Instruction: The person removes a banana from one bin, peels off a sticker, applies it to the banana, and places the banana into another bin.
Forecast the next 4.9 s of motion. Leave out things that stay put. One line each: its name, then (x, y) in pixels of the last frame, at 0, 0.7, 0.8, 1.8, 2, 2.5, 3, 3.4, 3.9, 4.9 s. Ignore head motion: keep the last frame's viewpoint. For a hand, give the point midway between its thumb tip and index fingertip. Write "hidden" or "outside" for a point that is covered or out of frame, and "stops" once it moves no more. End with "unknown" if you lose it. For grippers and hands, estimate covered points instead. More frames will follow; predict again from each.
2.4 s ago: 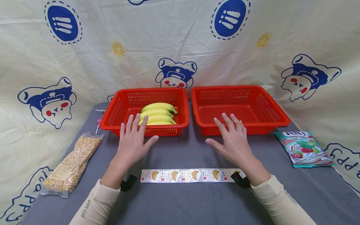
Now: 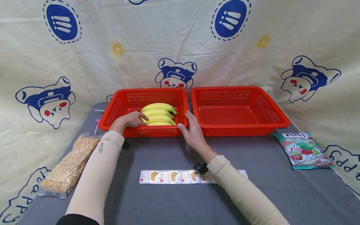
yellow banana: (159, 124) (158, 124) (158, 124) (154, 116) (151, 111) (142, 123) (156, 147) (173, 148) (178, 149) (177, 149)
left hand: (155, 123) (154, 125) (155, 125) (153, 114) (147, 111) (135, 127) (151, 148) (169, 148) (173, 148) (174, 143)

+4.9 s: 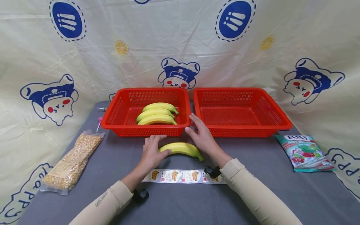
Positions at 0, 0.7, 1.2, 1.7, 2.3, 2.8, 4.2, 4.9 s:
white banana-print sticker: hidden (232, 178) (232, 178) (232, 178) (232, 178) (232, 178) (233, 179) (243, 176)
left hand: (176, 143) (215, 166) (225, 174) (225, 177) stops
right hand: (193, 122) (227, 155) (238, 173) (239, 175) (239, 176) (240, 175) (243, 176) (246, 174)

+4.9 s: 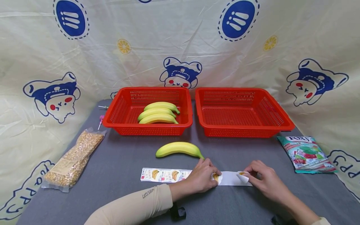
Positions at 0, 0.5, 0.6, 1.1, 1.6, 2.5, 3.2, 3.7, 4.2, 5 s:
white banana-print sticker: (244, 177) (236, 161) (231, 157) (207, 153) (194, 153) (179, 146) stops
left hand: (225, 177) (226, 173) (225, 170) (208, 155) (195, 152) (179, 145) stops
right hand: (247, 174) (243, 160) (239, 158) (216, 154) (207, 155) (191, 147) stops

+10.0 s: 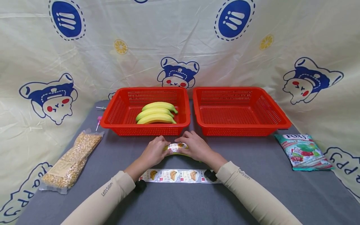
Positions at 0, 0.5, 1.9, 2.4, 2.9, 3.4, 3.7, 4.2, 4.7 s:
right hand: (182, 147) (188, 149) (188, 148) (182, 148) (190, 149) (184, 148) (189, 148) (184, 148) (188, 148)

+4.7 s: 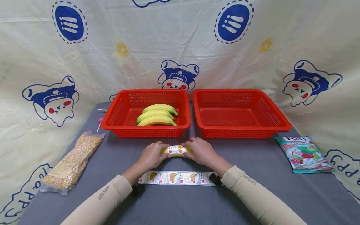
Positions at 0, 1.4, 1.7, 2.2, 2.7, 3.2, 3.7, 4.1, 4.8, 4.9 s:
yellow banana: (177, 151) (178, 152) (178, 152) (177, 152) (178, 150) (198, 129) (218, 115) (229, 109) (231, 118) (229, 120)
white banana-print sticker: (177, 149) (177, 150) (177, 150) (177, 150) (178, 149) (196, 128) (216, 113) (227, 107) (229, 116) (229, 118)
left hand: (177, 150) (169, 153) (169, 152) (170, 152) (170, 152) (186, 133) (206, 116) (218, 111) (222, 118) (222, 119)
right hand: (188, 150) (207, 142) (227, 135) (246, 128) (249, 127) stops

